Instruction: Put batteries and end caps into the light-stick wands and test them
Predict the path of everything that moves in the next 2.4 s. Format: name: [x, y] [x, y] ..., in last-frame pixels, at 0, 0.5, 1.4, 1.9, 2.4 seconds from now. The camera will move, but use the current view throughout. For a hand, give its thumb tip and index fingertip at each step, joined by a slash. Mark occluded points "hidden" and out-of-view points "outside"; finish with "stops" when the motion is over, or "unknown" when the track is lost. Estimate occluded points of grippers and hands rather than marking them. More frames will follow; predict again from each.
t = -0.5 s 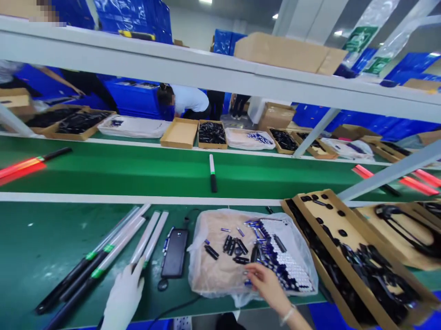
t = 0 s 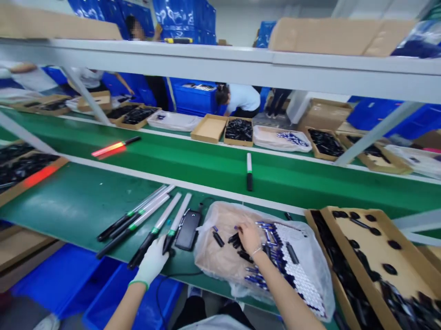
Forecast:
light-stick wand with black handle: [175, 225] [173, 212] [204, 203] hidden hidden
small blue battery: [238, 228] [173, 247] [191, 238] hidden hidden
small blue battery: hidden hidden hidden [249, 226] [223, 227]
left hand: [168, 246]/[168, 234] [165, 228]/[172, 230] [191, 236]/[199, 226] unknown
right hand: [240, 229]/[236, 228] [175, 257]/[172, 254] [189, 245]/[183, 250] [251, 230]/[246, 225] [223, 230]/[224, 221]

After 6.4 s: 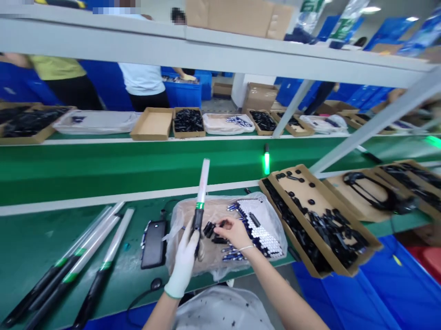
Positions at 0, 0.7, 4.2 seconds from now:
right hand: [213, 229]/[218, 225] [239, 218]/[238, 209] unknown

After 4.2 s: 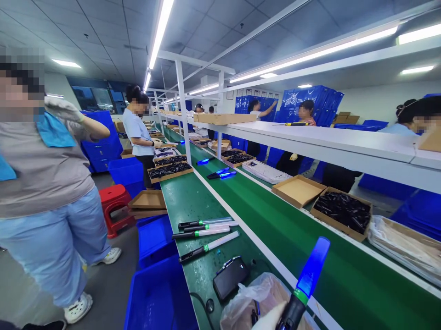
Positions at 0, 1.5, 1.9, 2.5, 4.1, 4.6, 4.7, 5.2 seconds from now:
light-stick wand with black handle: hidden hidden [300, 286] [322, 285] outside outside outside [362, 326]

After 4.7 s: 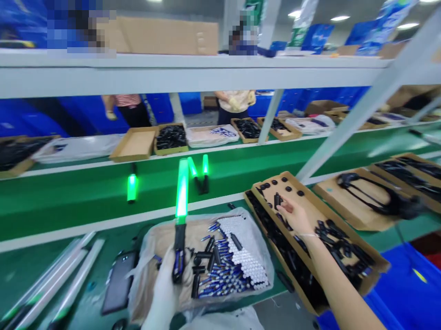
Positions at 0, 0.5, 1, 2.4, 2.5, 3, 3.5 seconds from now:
light-stick wand with black handle: [181, 219] [163, 229] [153, 239] [141, 200] stops
light-stick wand with black handle: [70, 295] [70, 295] [70, 295] [64, 327] outside [79, 289] [107, 276]
black battery cover cap: [278, 201] [177, 274] [164, 286] hidden hidden hidden hidden
left hand: [179, 249]/[183, 261] [158, 266]/[175, 249] [153, 273]/[166, 255] outside outside outside/[88, 304] [86, 322]/[112, 291]
right hand: [274, 207]/[272, 196] [176, 282]/[175, 272] [164, 290]/[170, 271] [197, 268]/[201, 258] [193, 270]/[196, 262] [171, 272]/[165, 271] [164, 263]/[161, 261]

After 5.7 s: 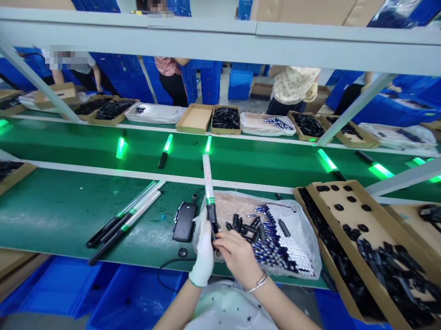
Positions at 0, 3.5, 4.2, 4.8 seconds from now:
light-stick wand with black handle: [210, 200] [218, 200] [217, 197] [220, 199]
left hand: [211, 227]/[210, 217] [213, 225]/[214, 217] [214, 222]/[213, 209] [222, 222]/[216, 207]
right hand: [219, 241]/[211, 246] [222, 238]/[216, 233] [227, 237]/[221, 231] [250, 213]/[246, 212]

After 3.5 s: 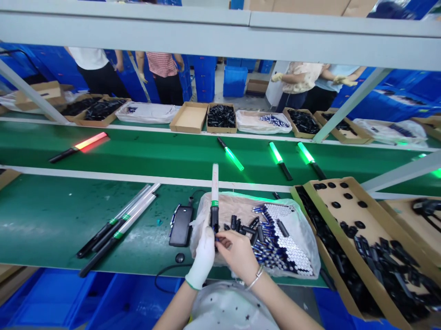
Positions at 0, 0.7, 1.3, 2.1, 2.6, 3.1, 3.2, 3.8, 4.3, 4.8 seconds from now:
light-stick wand with black handle: [215, 203] [214, 201] [218, 202] [223, 201] [227, 200] [255, 201] [258, 201] [268, 196] stops
black battery cover cap: hidden hidden hidden hidden hidden hidden hidden [342, 218] [328, 209] [291, 221]
left hand: [211, 230]/[212, 220] [211, 228]/[211, 213] [220, 227]/[214, 211] unknown
right hand: [220, 243]/[214, 239] [225, 243]/[220, 236] [249, 215]/[244, 214] [220, 217]/[215, 214] [224, 228]/[221, 222] [248, 233]/[250, 221] [258, 236]/[260, 222] [345, 221]/[345, 213] [338, 212]/[330, 198] [296, 222]/[290, 207]

